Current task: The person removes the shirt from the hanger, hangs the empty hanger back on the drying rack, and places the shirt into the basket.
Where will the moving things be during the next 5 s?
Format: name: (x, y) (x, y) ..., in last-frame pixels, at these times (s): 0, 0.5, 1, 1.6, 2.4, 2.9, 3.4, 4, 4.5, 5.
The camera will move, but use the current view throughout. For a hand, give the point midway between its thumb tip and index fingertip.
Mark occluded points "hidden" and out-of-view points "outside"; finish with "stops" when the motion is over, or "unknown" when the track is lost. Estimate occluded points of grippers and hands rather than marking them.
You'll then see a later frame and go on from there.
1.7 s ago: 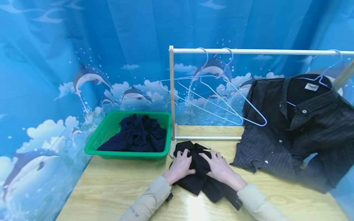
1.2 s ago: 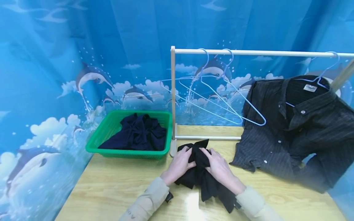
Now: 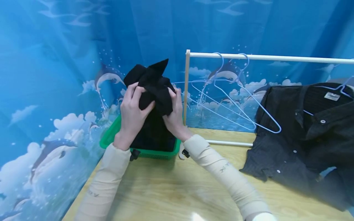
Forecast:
plain black shirt: (153, 101) (151, 130) (153, 129) (148, 127) stops
left hand: (151, 95) (150, 133) (147, 127) (145, 121) (173, 112) (182, 105) (185, 103) stops
right hand: (163, 94) (158, 134) (161, 133) (168, 127) (196, 132) (234, 138) (259, 141) (320, 120) outside outside

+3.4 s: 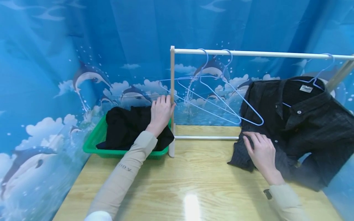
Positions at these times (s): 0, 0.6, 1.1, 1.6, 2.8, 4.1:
dark gray pinstriped shirt: (292, 134) (292, 134) (292, 134) (290, 132) (282, 140) (265, 153)
light blue wire hanger: (312, 87) (312, 87) (312, 87) (310, 87) (300, 117) (272, 141)
right hand: (245, 134) (297, 112) (335, 92) (330, 93) (318, 126) (291, 147)

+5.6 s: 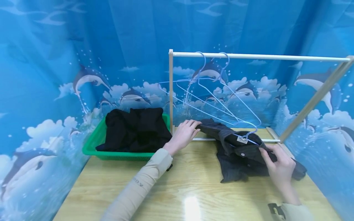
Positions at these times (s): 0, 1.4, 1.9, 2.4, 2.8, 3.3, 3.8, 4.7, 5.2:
dark gray pinstriped shirt: (247, 155) (226, 154) (208, 154) (203, 154) (202, 156) (202, 157) (202, 157) (205, 160) (207, 157)
light blue wire hanger: (244, 141) (230, 134) (207, 125) (198, 124) (197, 128) (197, 130) (198, 130) (200, 132) (209, 129)
left hand: (200, 127) (180, 132) (159, 128) (152, 133) (152, 137) (153, 139) (158, 137) (178, 134) (177, 128)
right hand: (264, 147) (246, 138) (240, 139) (240, 140) (234, 139) (232, 140) (232, 141) (231, 142) (241, 139)

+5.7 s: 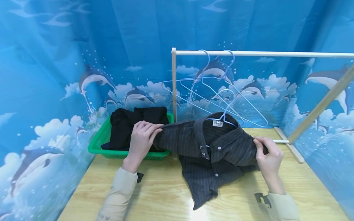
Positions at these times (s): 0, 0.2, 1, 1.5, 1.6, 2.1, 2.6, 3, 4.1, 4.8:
light blue wire hanger: (222, 125) (213, 130) (215, 129) (205, 134) (205, 135) (198, 133) stops
left hand: (162, 128) (167, 131) (167, 131) (181, 135) (185, 135) (177, 130) (176, 129) (175, 132) (172, 131) (171, 130)
right hand: (255, 137) (248, 139) (252, 138) (240, 142) (239, 142) (263, 138) (258, 135) (244, 138) (255, 134) (261, 134)

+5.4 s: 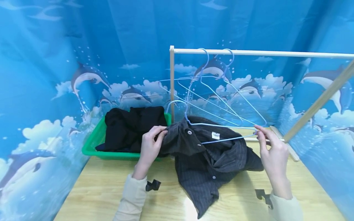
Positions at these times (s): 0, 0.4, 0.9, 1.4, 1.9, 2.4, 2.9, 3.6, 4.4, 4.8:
dark gray pinstriped shirt: (206, 158) (206, 162) (205, 164) (206, 161) (203, 161) (203, 162) (203, 163) (205, 166) stops
light blue wire hanger: (192, 130) (197, 136) (200, 141) (218, 137) (258, 136) (275, 147) (276, 133) (279, 90) (251, 95) (247, 93)
left hand: (168, 130) (172, 133) (176, 136) (175, 136) (162, 130) (162, 130) (162, 130) (167, 134) stops
right hand: (256, 129) (238, 140) (235, 147) (259, 143) (300, 149) (319, 163) (324, 152) (319, 106) (284, 103) (287, 111)

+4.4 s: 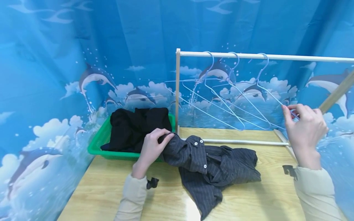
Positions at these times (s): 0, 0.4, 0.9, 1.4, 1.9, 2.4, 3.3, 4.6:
dark gray pinstriped shirt: (210, 168) (210, 167) (213, 169) (214, 171) (215, 171) (212, 171) (204, 172) (205, 169)
left hand: (172, 136) (173, 135) (193, 140) (209, 172) (197, 158) (191, 164) (199, 167) (197, 164)
right hand: (289, 106) (292, 114) (257, 139) (249, 151) (250, 155) (232, 149) (208, 171) (211, 164)

